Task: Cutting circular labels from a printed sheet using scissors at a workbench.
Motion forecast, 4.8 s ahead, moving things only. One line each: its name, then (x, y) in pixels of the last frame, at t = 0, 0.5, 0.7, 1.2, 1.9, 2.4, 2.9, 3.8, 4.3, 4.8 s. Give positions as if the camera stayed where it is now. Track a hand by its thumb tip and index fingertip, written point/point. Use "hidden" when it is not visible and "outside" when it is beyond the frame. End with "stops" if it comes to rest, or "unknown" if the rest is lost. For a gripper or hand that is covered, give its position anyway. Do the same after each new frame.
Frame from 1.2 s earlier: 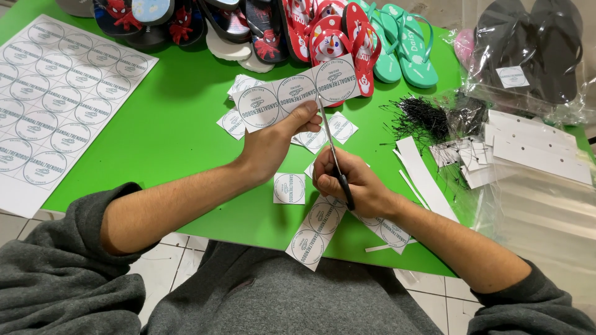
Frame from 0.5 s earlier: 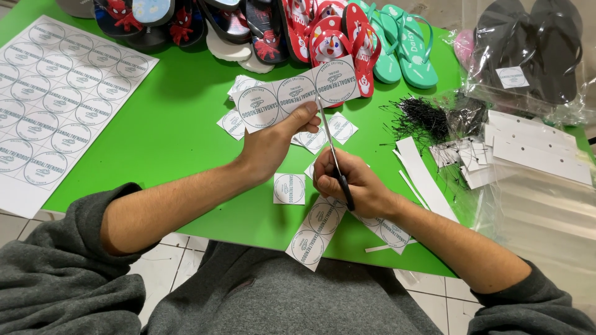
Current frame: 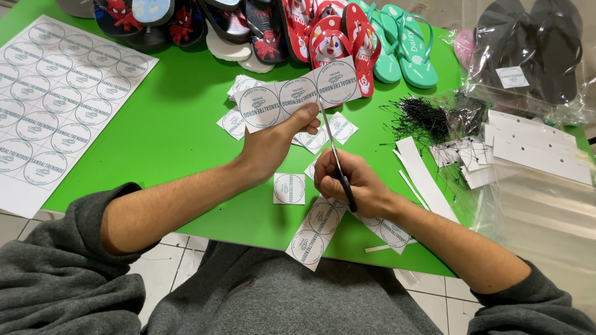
left hand: (312, 108)/(318, 113) (314, 110)/(319, 118) (314, 108)/(319, 116) (312, 109)/(319, 121) (312, 109)/(318, 122) (312, 110)/(317, 122) (312, 112)/(315, 122) (313, 111)/(313, 120) (314, 113)/(310, 117) (314, 112)/(315, 127)

